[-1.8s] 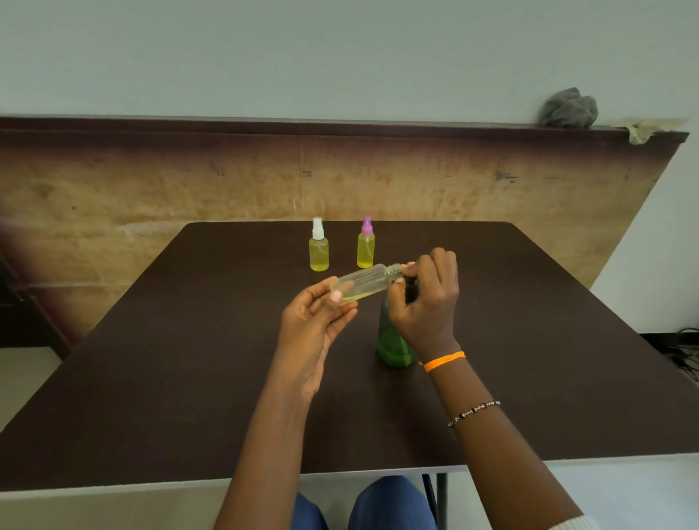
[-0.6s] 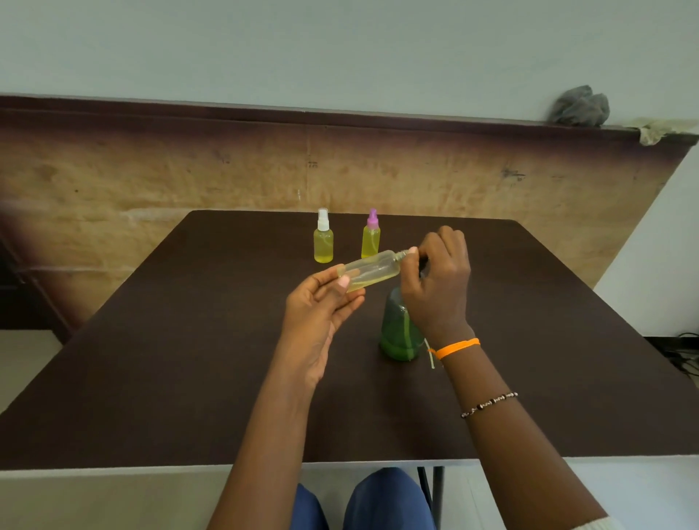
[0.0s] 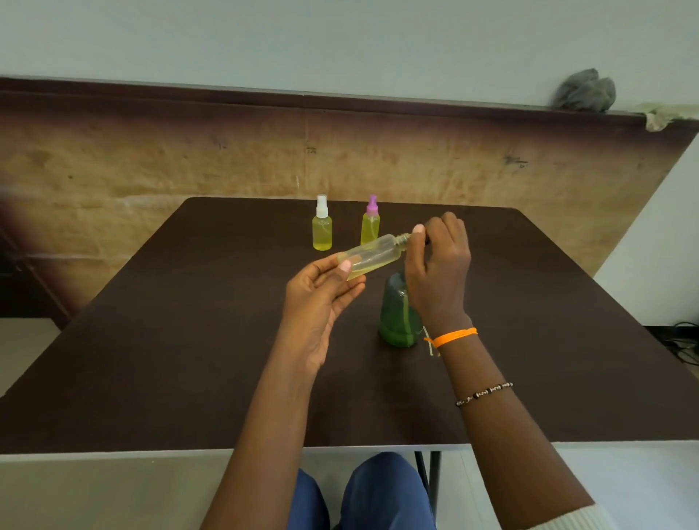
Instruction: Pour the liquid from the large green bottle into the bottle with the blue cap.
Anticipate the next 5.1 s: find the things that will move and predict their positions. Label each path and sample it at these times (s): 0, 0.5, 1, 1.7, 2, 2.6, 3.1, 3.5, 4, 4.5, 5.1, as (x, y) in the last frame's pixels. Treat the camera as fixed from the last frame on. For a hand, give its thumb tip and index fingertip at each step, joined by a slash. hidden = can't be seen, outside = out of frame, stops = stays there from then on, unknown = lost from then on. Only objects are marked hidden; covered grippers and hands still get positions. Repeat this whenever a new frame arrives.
right hand: (428, 223)/(420, 248) (423, 229)/(417, 249) (422, 230)/(418, 249) (422, 242)/(418, 264) (422, 229)/(420, 252) (427, 233)/(418, 257) (425, 234)/(418, 256) (425, 231)/(421, 254) (422, 235)/(420, 253) (424, 233)/(419, 253) (423, 240)/(418, 260)

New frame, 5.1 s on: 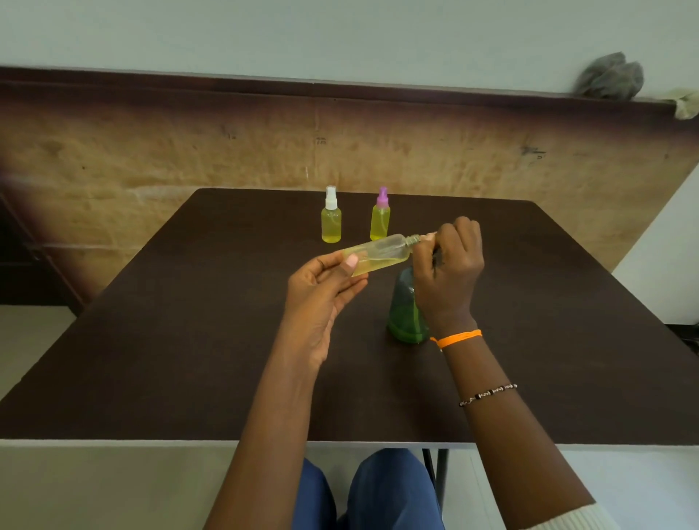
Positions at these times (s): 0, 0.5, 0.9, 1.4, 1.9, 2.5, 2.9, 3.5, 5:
left hand: (354, 258)/(354, 252) (354, 258)/(354, 254) (356, 256)/(356, 252) (358, 263)/(359, 257) (362, 274)/(362, 261) (363, 278)/(363, 263) stops

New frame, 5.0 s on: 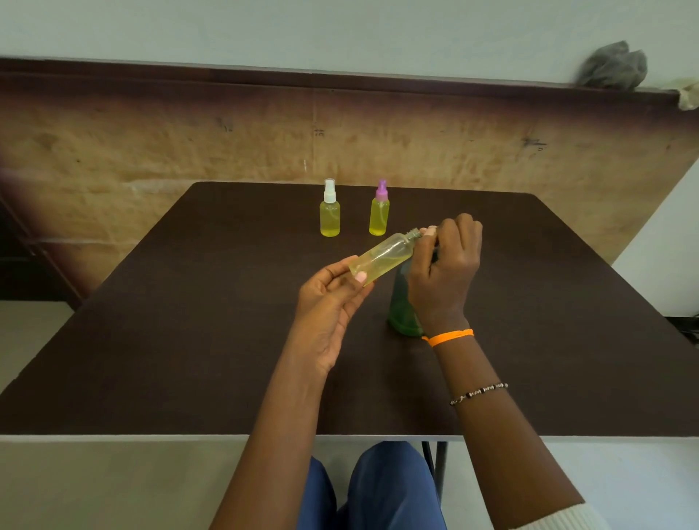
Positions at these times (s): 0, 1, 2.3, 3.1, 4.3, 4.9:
right hand: (436, 227)/(426, 245) (435, 226)/(427, 245) (438, 230)/(427, 225) (442, 226)/(428, 242) stops

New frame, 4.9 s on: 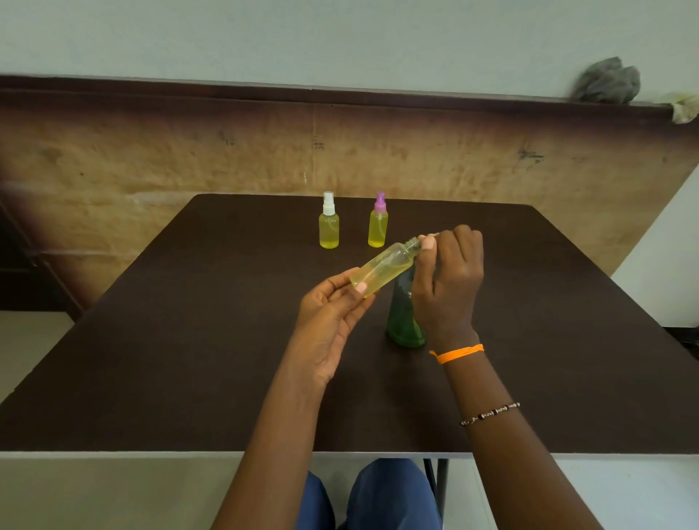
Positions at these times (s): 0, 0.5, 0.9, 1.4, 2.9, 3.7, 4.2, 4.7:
right hand: (438, 233)/(427, 254) (433, 240)/(423, 250) (435, 244)/(423, 248) (430, 249)/(422, 247) (430, 247)/(423, 250) (439, 243)/(426, 252) (433, 242)/(427, 251) (444, 236)/(429, 248)

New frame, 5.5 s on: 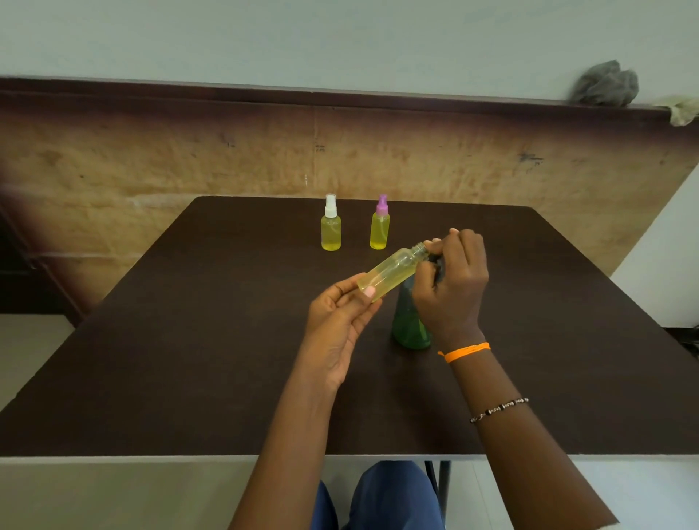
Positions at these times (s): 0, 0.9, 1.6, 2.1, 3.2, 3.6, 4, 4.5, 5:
left hand: (373, 287)/(369, 273) (373, 290)/(370, 274) (373, 285)/(369, 270) (373, 285)/(370, 270) (376, 289)/(371, 273) (376, 289)/(371, 274) (376, 290)/(372, 273) (384, 293)/(375, 276) (390, 290)/(387, 265)
right hand: (435, 254)/(429, 254) (456, 256)/(432, 247) (454, 236)/(434, 247) (456, 240)/(435, 247) (458, 246)/(433, 246) (459, 244)/(435, 246) (458, 239)/(435, 247) (463, 244)/(439, 246) (464, 246)/(438, 243)

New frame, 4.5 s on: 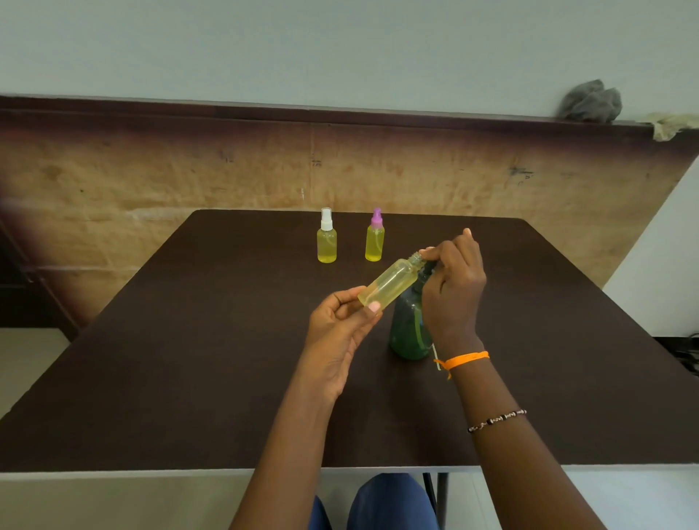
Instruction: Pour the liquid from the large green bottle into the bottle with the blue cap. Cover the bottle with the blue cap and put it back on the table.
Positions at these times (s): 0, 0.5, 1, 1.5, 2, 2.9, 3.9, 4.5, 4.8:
small clear plastic bottle: (391, 283) (387, 283) (380, 295) (370, 296) (376, 307) (382, 307) (385, 299) (371, 285) (368, 281)
blue spray cap with dip tube: (432, 351) (432, 351) (432, 351) (432, 351) (432, 351) (455, 340) (429, 215) (395, 259) (375, 252)
left hand: (378, 305)/(369, 288) (384, 301)/(381, 278) (383, 316)/(378, 297) (377, 322)/(373, 299) (378, 333)/(373, 308) (385, 333)/(379, 307) (387, 327)/(379, 299) (370, 306)/(372, 285) (367, 301)/(365, 277)
right hand: (455, 257)/(431, 259) (455, 259)/(430, 256) (452, 267)/(428, 252) (464, 297)/(448, 249) (469, 341)/(455, 325) (445, 322)/(443, 300) (424, 204)/(429, 170) (401, 249)/(379, 230) (391, 242)/(378, 229)

